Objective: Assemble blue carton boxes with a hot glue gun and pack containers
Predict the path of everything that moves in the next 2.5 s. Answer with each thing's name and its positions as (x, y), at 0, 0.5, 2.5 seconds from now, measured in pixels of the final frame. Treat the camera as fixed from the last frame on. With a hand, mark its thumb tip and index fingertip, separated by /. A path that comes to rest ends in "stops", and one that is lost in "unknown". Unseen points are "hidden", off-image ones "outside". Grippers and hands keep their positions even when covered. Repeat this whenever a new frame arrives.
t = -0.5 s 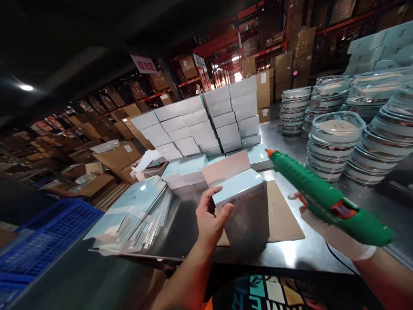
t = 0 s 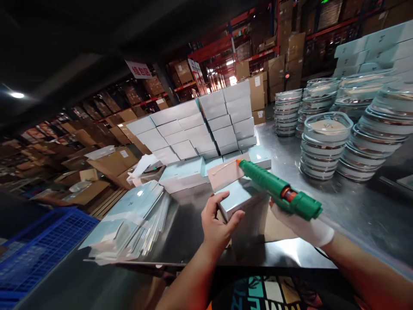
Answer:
light blue carton box: (241, 209) (244, 219) (228, 183)
round clear-lidded container: (327, 127) (327, 127) (320, 122)
left hand: (241, 209)/(227, 195) (222, 201)/(218, 190) (226, 202)/(209, 188)

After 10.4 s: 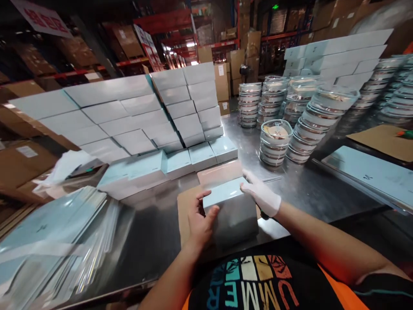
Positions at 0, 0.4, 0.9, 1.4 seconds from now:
light blue carton box: (229, 207) (226, 205) (227, 207) (235, 181)
left hand: (216, 203)/(208, 193) (214, 209)/(199, 201) (218, 218)/(217, 203) (214, 200)/(212, 191)
right hand: (242, 181)/(236, 174) (238, 205)/(238, 188) (239, 211)/(233, 192) (241, 183)/(240, 176)

